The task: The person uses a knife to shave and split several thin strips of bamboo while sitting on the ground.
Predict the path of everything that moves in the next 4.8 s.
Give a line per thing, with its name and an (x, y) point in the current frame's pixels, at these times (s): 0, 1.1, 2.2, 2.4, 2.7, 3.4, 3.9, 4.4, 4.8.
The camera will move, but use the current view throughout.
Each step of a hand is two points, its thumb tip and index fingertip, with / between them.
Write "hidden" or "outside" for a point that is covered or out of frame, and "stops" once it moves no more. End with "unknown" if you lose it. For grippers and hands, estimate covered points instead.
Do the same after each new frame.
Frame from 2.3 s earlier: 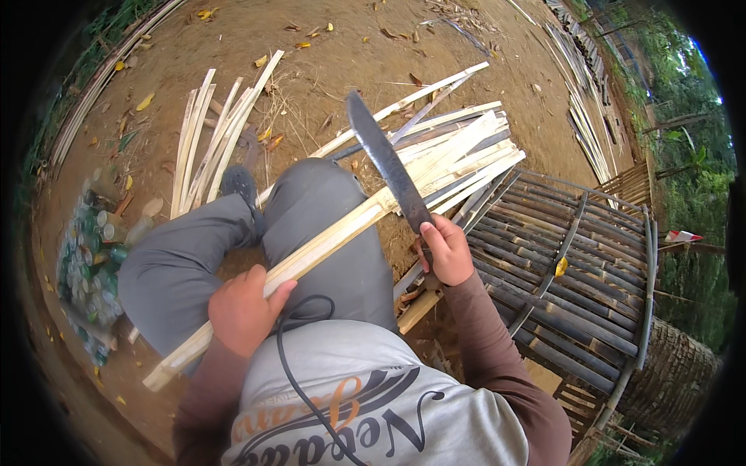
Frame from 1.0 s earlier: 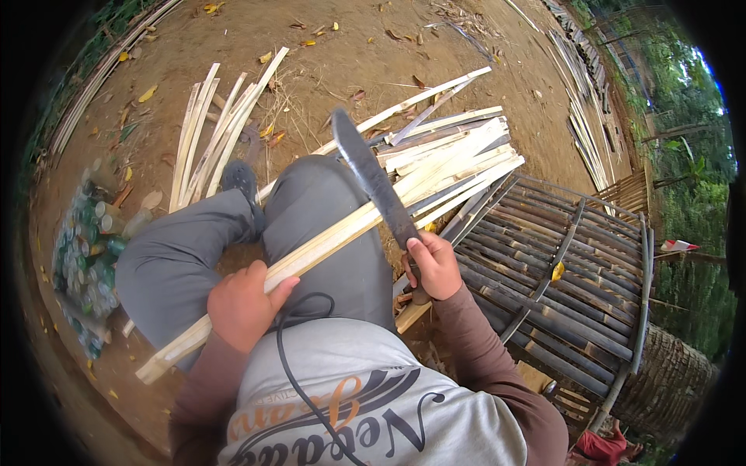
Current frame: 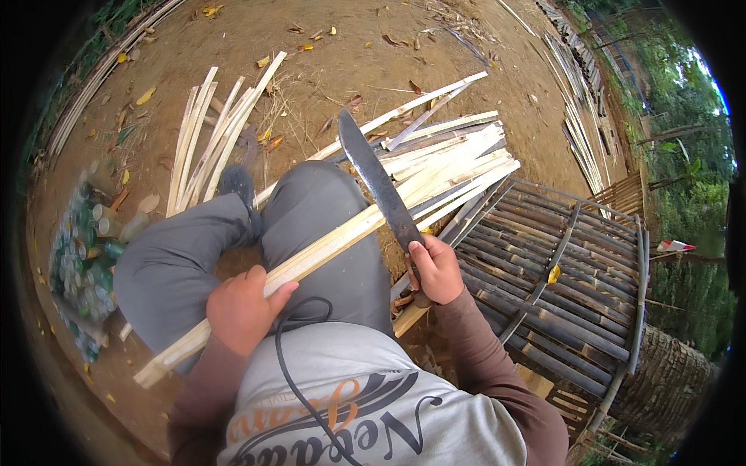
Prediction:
large dark-bladed knife: (386, 198) (407, 181) (435, 179) (403, 184) (426, 178) (380, 195) (375, 199) (393, 193) (415, 186)
right hand: (420, 234)/(413, 246) (422, 226)/(416, 237) (427, 225)/(421, 236) (422, 226)/(415, 237) (434, 219)/(426, 230) (418, 234)/(410, 243) (417, 236)/(409, 244) (413, 239)/(407, 252) (426, 230)/(418, 236)

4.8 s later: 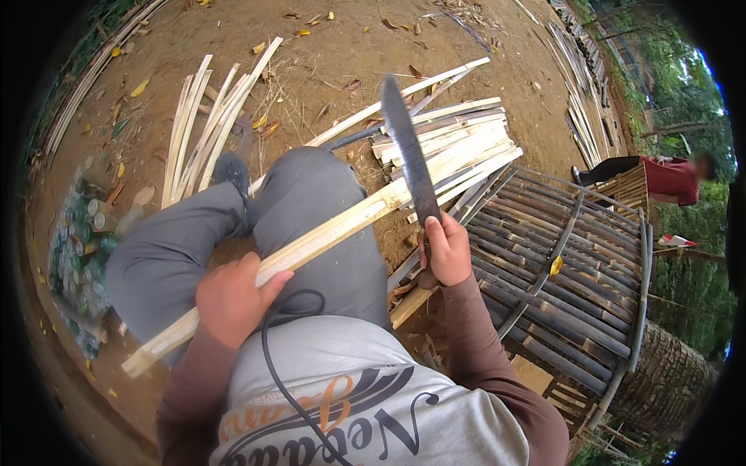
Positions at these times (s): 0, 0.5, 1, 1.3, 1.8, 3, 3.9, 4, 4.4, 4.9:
large dark-bladed knife: (415, 172) (414, 176) (393, 183) (420, 172) (399, 177) (372, 200) (400, 186) (419, 178) (400, 187) (398, 187)
left hand: (289, 277)/(252, 280) (291, 277)/(254, 280) (290, 277)/(253, 281) (292, 277)/(255, 279) (292, 277)/(255, 279) (312, 268)/(273, 272) stops
right hand: (426, 219)/(418, 226) (426, 222)/(419, 234) (419, 228)/(413, 240) (426, 221)/(416, 229) (426, 222)/(415, 229) (400, 270)/(402, 236) (422, 245)/(424, 214) stops

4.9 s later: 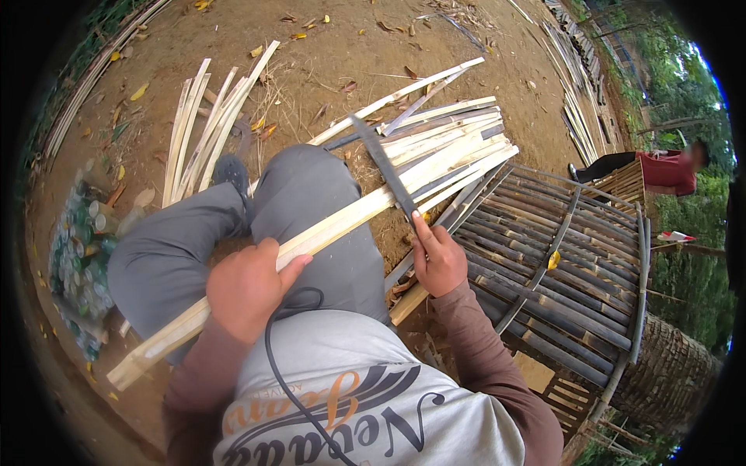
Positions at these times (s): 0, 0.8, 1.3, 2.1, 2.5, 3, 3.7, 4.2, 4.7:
large dark-bladed knife: (393, 182) (499, 122) (508, 129) (393, 164) (381, 161) (333, 203) (454, 150) (414, 158) (355, 180)
long pale bamboo strip: (324, 232) hidden outside (298, 230) (323, 225) (311, 222) (321, 216) stops
right hand: (418, 239)/(418, 209) (488, 159)/(489, 135) (490, 184)/(497, 151) (395, 224)/(406, 187) (394, 225)/(398, 186) (384, 244)/(378, 208) (450, 187)/(456, 167) (421, 204)/(427, 176) (392, 222)/(394, 191)

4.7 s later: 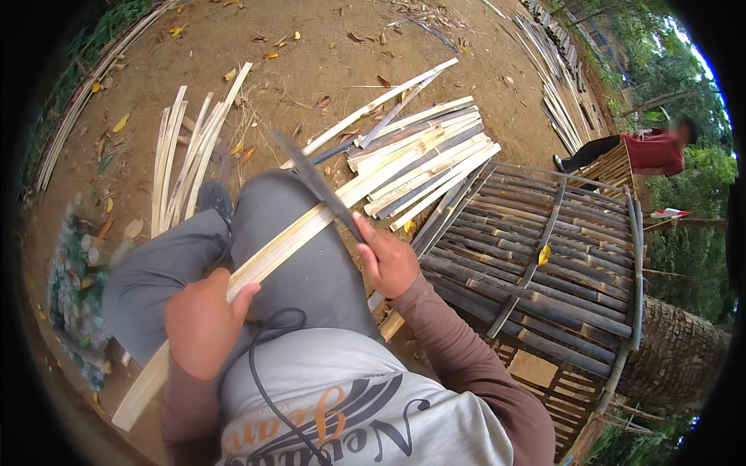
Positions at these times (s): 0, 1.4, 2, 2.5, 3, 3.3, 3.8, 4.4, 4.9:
large dark-bladed knife: (330, 198) (426, 151) (488, 167) (398, 192) (420, 165) (407, 167) (427, 161) (380, 182) (467, 178)
long pale bamboo strip: (296, 235) (293, 231) (320, 239) (303, 234) (296, 236) (297, 237) (299, 233) (293, 237) (336, 187)
left hand: (252, 289)/(222, 297) (236, 291)/(240, 263) (242, 294)/(239, 264) (215, 326)/(181, 323) (203, 327)/(167, 331) (204, 326)/(167, 332) (205, 324)/(171, 327) (202, 325)/(167, 330) (195, 313)/(176, 311)
right hand: (370, 237)/(370, 205) (430, 195)/(436, 168) (491, 176)/(480, 186) (424, 242)/(430, 212) (420, 217)/(423, 194) (411, 219)/(415, 193) (421, 218)/(430, 194) (402, 225)/(409, 197) (472, 191)/(445, 183)

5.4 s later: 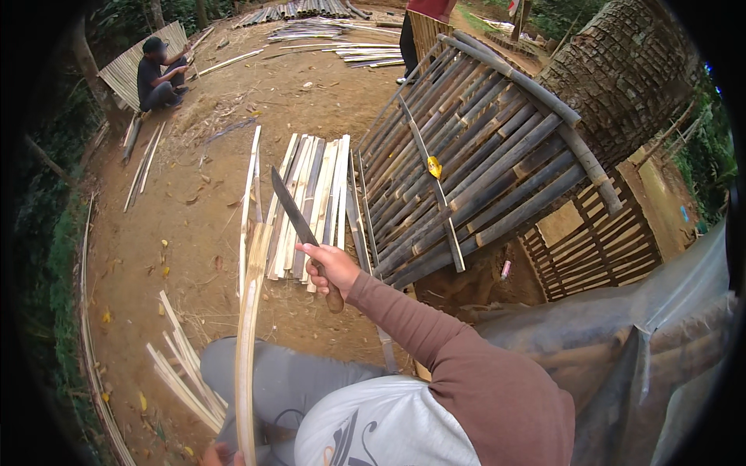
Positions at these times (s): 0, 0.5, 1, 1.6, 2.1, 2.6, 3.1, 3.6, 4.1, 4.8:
large dark-bladed knife: (301, 227) (281, 243) (257, 311) (265, 256) (352, 146) (259, 224) (261, 293) (274, 258) (257, 290) (261, 293)
long pale bamboo strip: (247, 320) (250, 331) (259, 360) (247, 326) (251, 330) (259, 356) (259, 364) (260, 351) (247, 337) (254, 364)
left hand: (237, 454)/(225, 447) (256, 446)/(245, 442) (261, 441)/(256, 443) (258, 439)/(256, 441) (256, 441)/(258, 446) (264, 439)/(265, 445) (260, 437)/(266, 448) (256, 435)/(267, 451) (253, 438)/(263, 448) (262, 436)/(271, 448)
right hand: (304, 246)/(297, 250) (294, 265)/(291, 271) (292, 313)/(303, 300) (284, 274)/(306, 275) (351, 173)/(339, 200) (299, 252)/(301, 259) (290, 292)/(311, 281) (291, 278)/(310, 278) (279, 302)/(298, 294) (292, 291)/(298, 285)

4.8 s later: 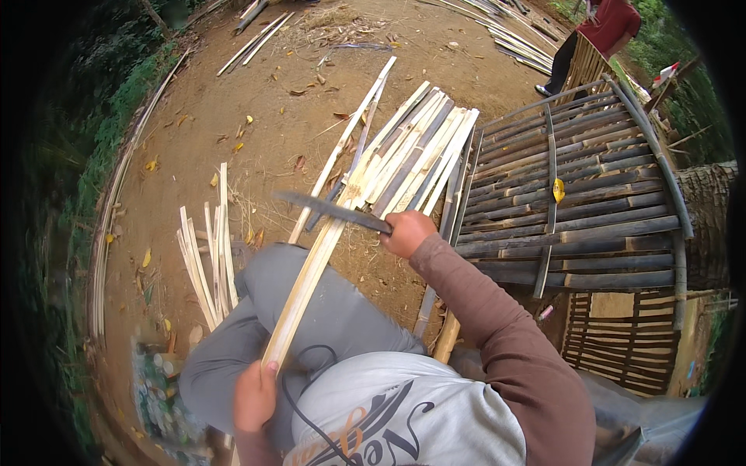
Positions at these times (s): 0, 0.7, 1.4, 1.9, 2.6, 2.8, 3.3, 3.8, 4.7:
large dark-bladed knife: (351, 217) (382, 175) (367, 198) (358, 206) (378, 170) (382, 168) (381, 162) (455, 120) (405, 193)
long pale bamboo strip: (305, 284) (310, 284) (304, 293) (303, 297) (303, 300) (302, 302) (305, 299) (275, 285) (283, 287)
left hand: (272, 362)/(271, 376) (272, 356)/(272, 371) (274, 361)/(272, 375) (274, 361)/(268, 375) (277, 361)/(270, 376) (277, 360)/(271, 375) (279, 361)/(271, 376) (256, 360)/(250, 374) (258, 359)/(251, 371)
right hand: (386, 232)/(392, 229) (402, 218)/(408, 215) (396, 220)/(401, 217) (395, 220)/(400, 215) (397, 211)/(406, 208) (399, 208)/(408, 206) (406, 199)/(413, 196) (456, 167)/(458, 175) (410, 214)/(421, 215)

